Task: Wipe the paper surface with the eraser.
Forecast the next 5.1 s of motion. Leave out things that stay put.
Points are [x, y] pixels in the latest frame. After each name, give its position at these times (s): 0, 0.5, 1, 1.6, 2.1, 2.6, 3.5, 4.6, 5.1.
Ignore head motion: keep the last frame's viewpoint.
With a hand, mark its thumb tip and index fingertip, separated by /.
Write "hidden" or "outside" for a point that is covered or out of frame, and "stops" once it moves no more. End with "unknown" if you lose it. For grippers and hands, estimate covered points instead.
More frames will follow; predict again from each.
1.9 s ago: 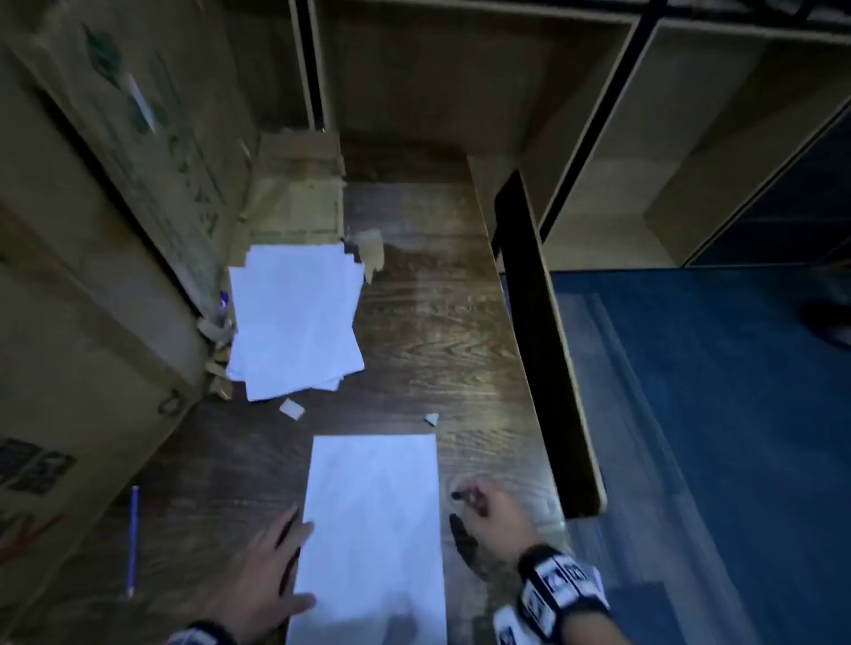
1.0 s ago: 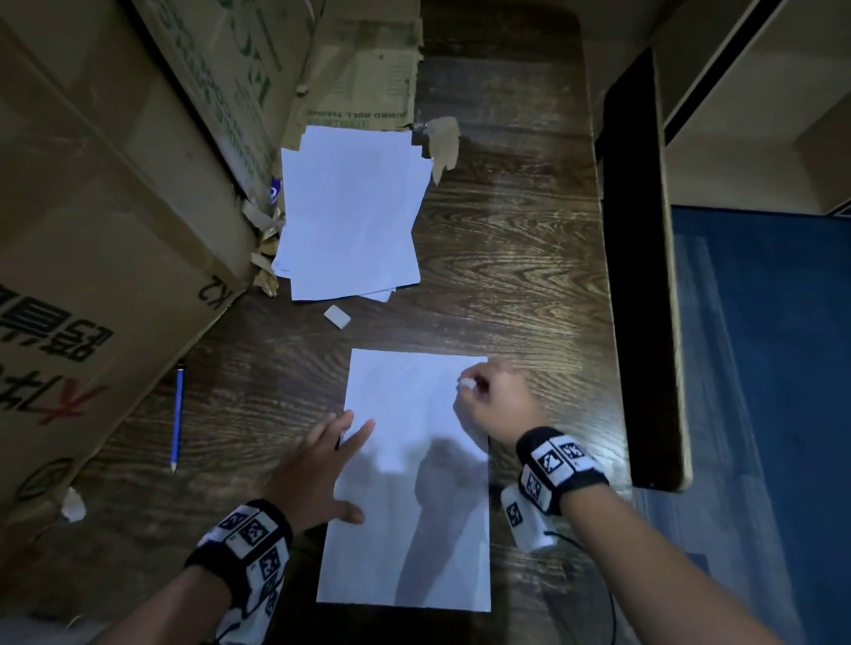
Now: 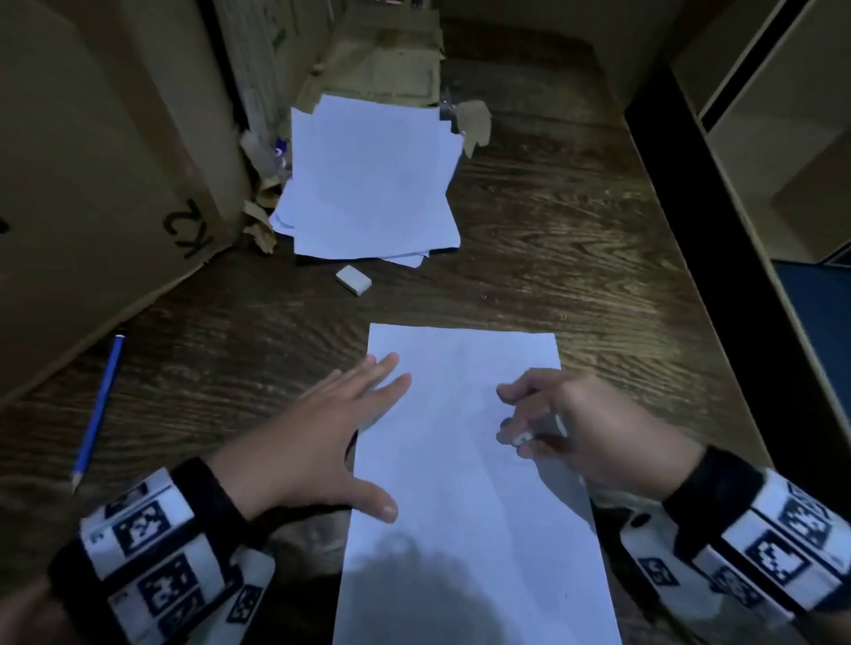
small white eraser: [523, 438] [534, 472] [519, 451] [427, 399] [397, 381] hidden hidden hidden hidden
right hand: [525, 443]/[504, 440] [537, 481]/[515, 482] [519, 462]/[502, 454] [432, 399]/[425, 381] [412, 382]/[422, 390] [411, 404]/[425, 412] [416, 376]/[421, 381] [415, 410]/[421, 420] [401, 428]/[407, 434]

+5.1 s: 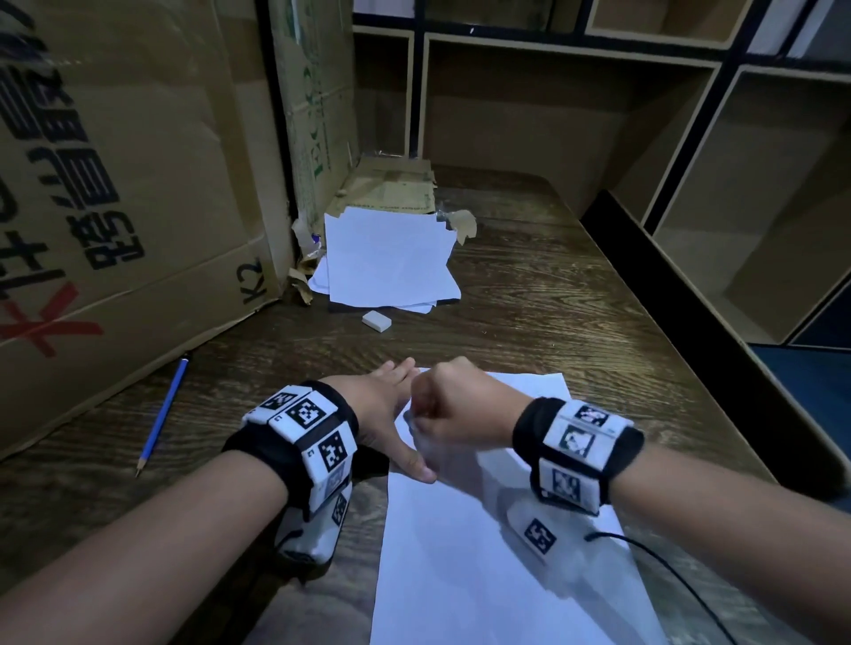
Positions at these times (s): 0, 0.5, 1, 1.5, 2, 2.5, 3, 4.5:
white paper sheet: [497, 495] [497, 495] [497, 495] [497, 495] [497, 495] [497, 495] [497, 495] [523, 493]
left hand: [427, 478]/[427, 370] [426, 479]/[418, 365] [423, 491]/[420, 368] [422, 491]/[418, 368] [419, 493]/[415, 366] [422, 491]/[413, 365] [423, 491]/[417, 364] [441, 491]/[413, 369]
right hand: [425, 418]/[431, 424] [425, 422]/[420, 427] [423, 411]/[430, 423] [426, 414]/[431, 423] [425, 450]/[424, 454] [452, 402]/[459, 410] [448, 417]/[458, 428] [450, 395]/[452, 404]

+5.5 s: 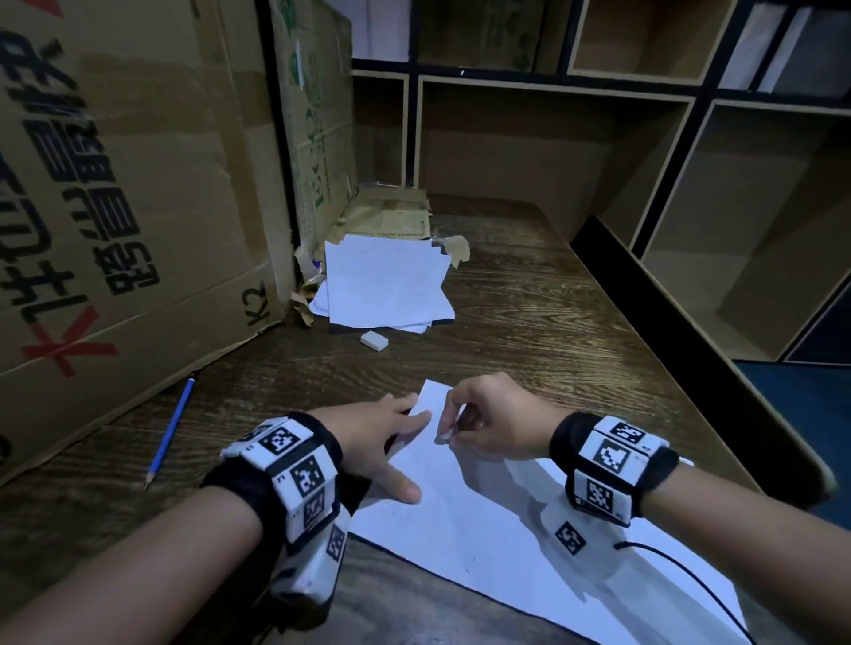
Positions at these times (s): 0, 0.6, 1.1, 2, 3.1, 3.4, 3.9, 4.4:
small white eraser: [445, 435] [416, 459] [425, 464] hidden hidden hidden hidden hidden
left hand: [419, 497]/[429, 410] [405, 525]/[437, 428] [405, 527]/[429, 407] [405, 527]/[428, 407] [403, 529]/[434, 417] [403, 530]/[433, 417] [402, 529]/[427, 410] [411, 530]/[423, 411]
right hand: [453, 436]/[448, 433] [418, 465]/[418, 461] [429, 463]/[438, 469] [432, 463]/[462, 476] [422, 458]/[440, 474] [424, 453]/[443, 468] [428, 476]/[458, 485] [458, 426]/[470, 439]

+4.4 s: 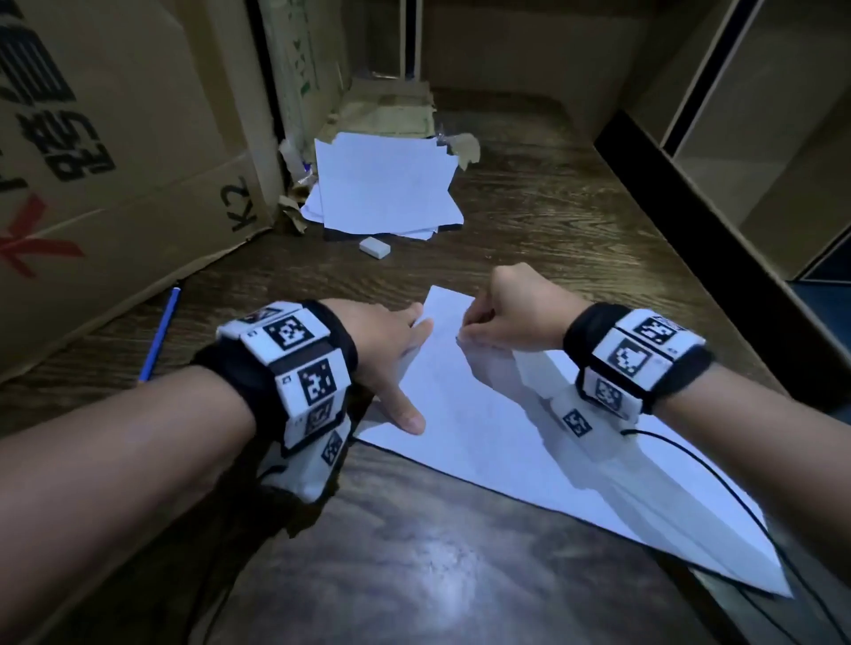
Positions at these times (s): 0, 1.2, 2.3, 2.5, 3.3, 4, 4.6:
white paper sheet: [548, 419] [511, 437] [515, 427] [517, 430] [507, 424] stops
small white eraser: hidden hidden [425, 356] [407, 399] [395, 403] hidden hidden
left hand: [419, 433]/[429, 318] [365, 460]/[401, 323] [374, 452]/[389, 316] [375, 453]/[390, 314] [379, 458]/[376, 366] [359, 499]/[391, 340] [359, 498]/[389, 340]
right hand: [468, 333]/[480, 345] [387, 370]/[421, 380] [432, 355]/[463, 368] [420, 399]/[458, 408] [398, 399]/[411, 412] [385, 467]/[429, 475] [379, 483]/[423, 491]

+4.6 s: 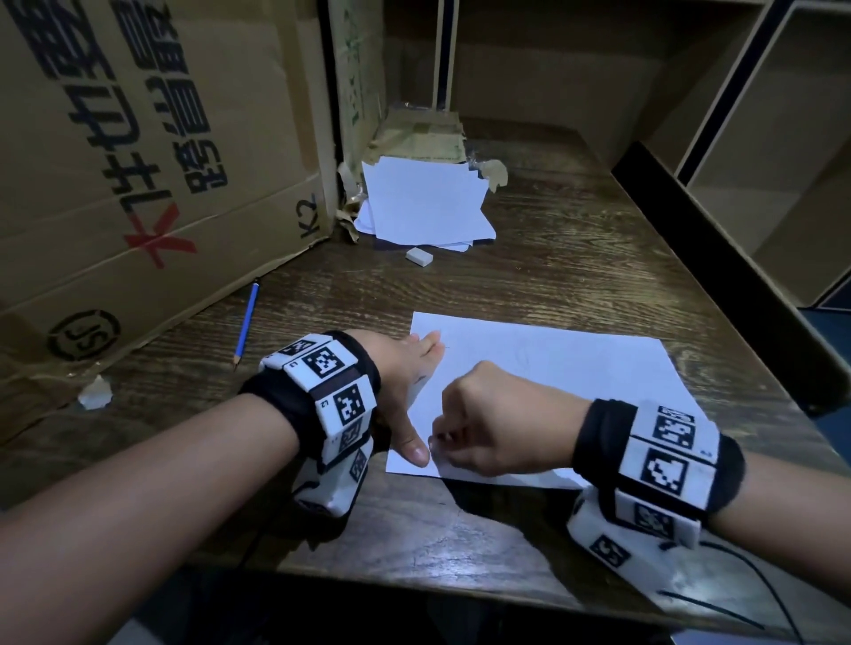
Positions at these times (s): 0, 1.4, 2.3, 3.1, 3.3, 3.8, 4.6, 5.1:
white paper sheet: [547, 403] [547, 403] [542, 414] [539, 415] [539, 415] [539, 415] [524, 406] [524, 407]
left hand: [417, 457]/[439, 333] [406, 473]/[442, 339] [429, 414]/[414, 338] [429, 414]/[423, 322] [430, 414]/[422, 321] [427, 416]/[420, 318] [410, 422]/[398, 319] [410, 422]/[399, 318]
right hand: [439, 441]/[474, 449] [446, 407]/[484, 419] [458, 324]/[476, 328] [448, 327]/[466, 331] [450, 326]/[470, 328] [446, 329]/[466, 335] [413, 338]/[434, 343] [415, 362]/[438, 369]

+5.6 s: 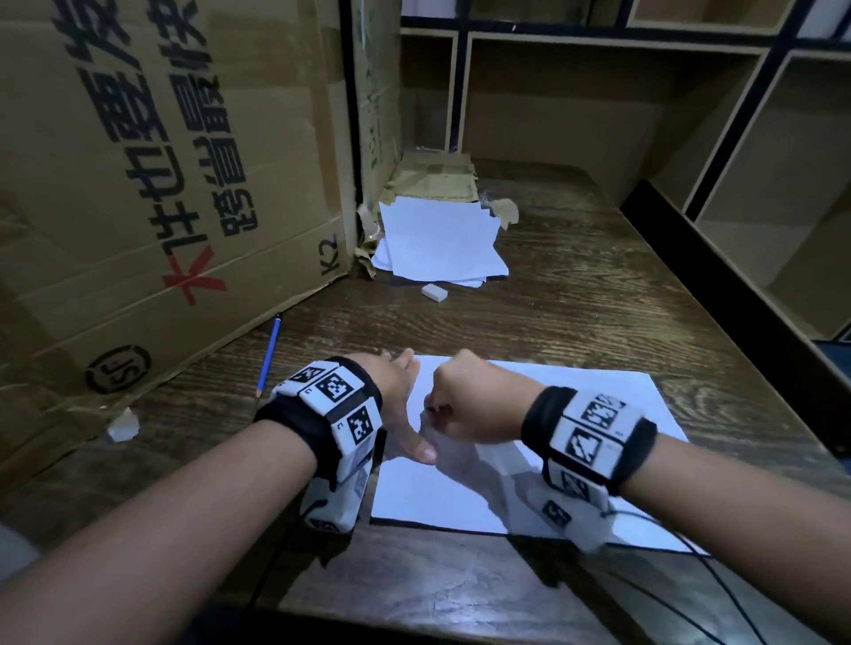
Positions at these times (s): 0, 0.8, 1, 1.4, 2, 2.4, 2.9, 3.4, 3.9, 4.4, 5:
right hand: [435, 416]/[459, 427] [443, 428]/[467, 443] [447, 388]/[473, 401] [470, 400]/[493, 412] [471, 381]/[487, 396] [472, 379]/[484, 395] [446, 373]/[469, 383] [429, 376]/[454, 379] [437, 408]/[463, 420] [476, 383]/[498, 389] [489, 374]/[500, 392]

